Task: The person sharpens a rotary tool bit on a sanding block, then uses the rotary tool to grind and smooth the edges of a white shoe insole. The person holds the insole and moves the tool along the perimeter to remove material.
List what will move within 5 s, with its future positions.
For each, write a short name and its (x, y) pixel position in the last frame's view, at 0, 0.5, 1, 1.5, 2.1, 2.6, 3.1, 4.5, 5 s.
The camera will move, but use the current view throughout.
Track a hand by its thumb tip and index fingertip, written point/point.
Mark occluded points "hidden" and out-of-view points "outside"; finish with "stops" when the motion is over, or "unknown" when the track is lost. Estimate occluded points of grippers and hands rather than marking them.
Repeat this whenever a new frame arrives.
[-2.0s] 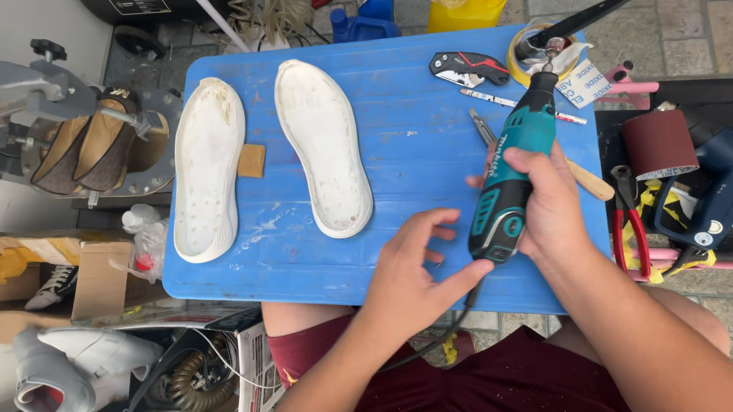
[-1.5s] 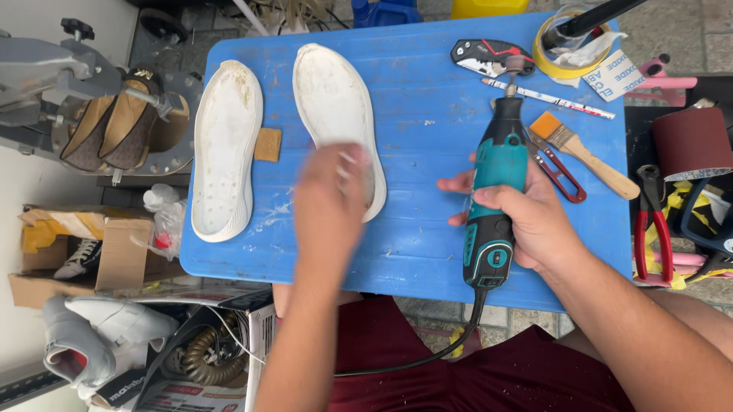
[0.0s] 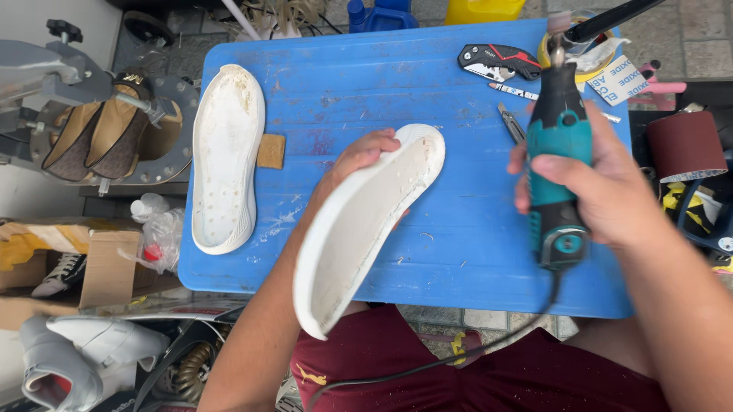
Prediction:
teal rotary tool: (558, 154) (551, 204) (543, 193) (541, 199) (542, 190) (539, 196) (538, 195) (531, 209) (535, 205)
white shoe sole: (360, 224) (391, 233) (386, 233) (381, 235) (386, 237) (385, 237) (387, 237) (401, 235) (401, 235)
left hand: (416, 212)/(384, 159) (420, 191)/(424, 165) (422, 192)/(426, 151) (424, 190)/(425, 151) (426, 192)/(428, 153) stops
right hand: (537, 166)/(530, 126) (521, 226)/(527, 168) (516, 213)/(523, 156) (516, 219)/(519, 163) (521, 213)/(525, 155) (515, 216)/(518, 159) (516, 217)/(518, 161) (510, 226)/(506, 166) (514, 225)/(510, 166)

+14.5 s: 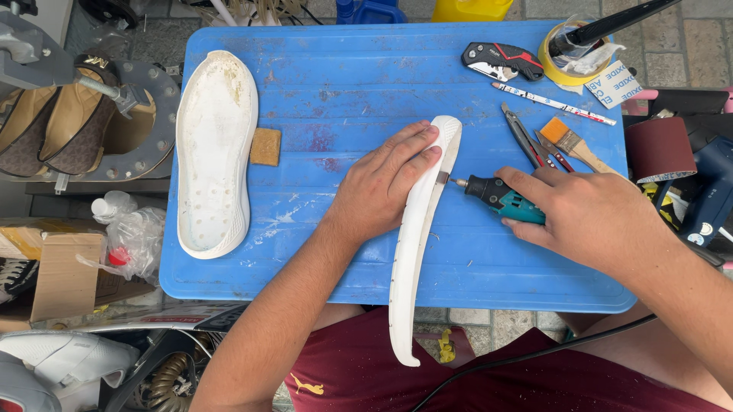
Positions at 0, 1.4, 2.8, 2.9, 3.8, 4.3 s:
teal rotary tool: (531, 213) (530, 220) (528, 219) (530, 216) (523, 231) (521, 241)
right hand: (510, 227)/(503, 169) (510, 232)/(502, 176) (505, 231)/(502, 177) (510, 233)/(503, 175) (501, 249)/(489, 189) (495, 255)/(487, 197)

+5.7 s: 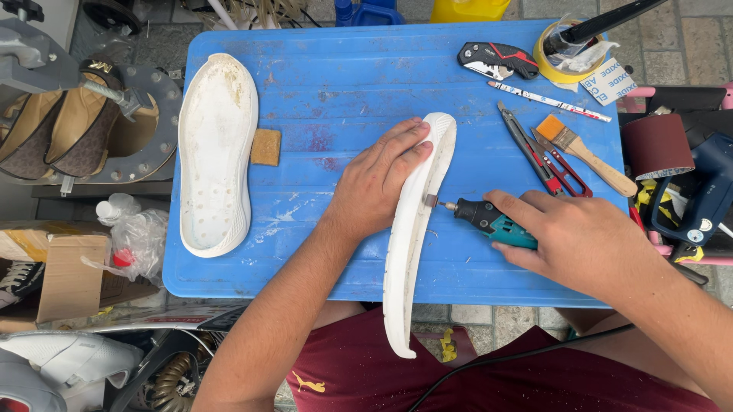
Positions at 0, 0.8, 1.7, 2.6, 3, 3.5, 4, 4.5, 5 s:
teal rotary tool: (522, 235) (521, 239) (558, 229) (549, 239) (514, 236) (509, 233) (506, 247) (507, 242) (503, 255)
white shoe sole: (408, 229) (410, 228) (377, 208) (381, 210) (400, 214) stops
left hand: (430, 189)/(428, 144) (422, 177)/(427, 144) (415, 177)/(409, 124) (423, 142)/(442, 98) (430, 140)/(444, 94) stops
right hand: (492, 253)/(486, 194) (491, 259)/(484, 200) (521, 252)/(525, 197) (514, 265)/(510, 204) (494, 256)/(474, 197) (489, 252)/(470, 195) (486, 262)/(467, 206) (485, 259)/(471, 204) (483, 271)/(466, 216)

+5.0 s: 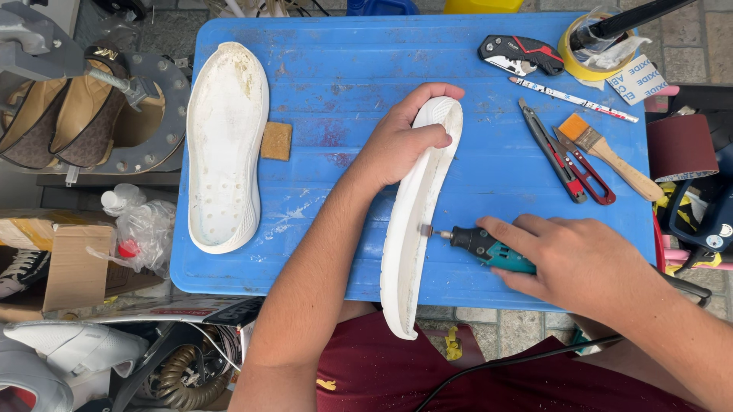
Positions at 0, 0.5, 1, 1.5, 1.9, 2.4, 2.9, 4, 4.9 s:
teal rotary tool: (519, 260) (518, 267) (527, 247) (525, 242) (518, 271) (521, 261) (518, 274) stops
right hand: (497, 275)/(481, 218) (494, 281)/(478, 223) (502, 267)/(489, 206) (497, 261)/(488, 198) (496, 283)/(478, 225) (498, 279)/(485, 222) (491, 287)/(478, 230) (490, 287)/(475, 228) (498, 292)/(483, 233)

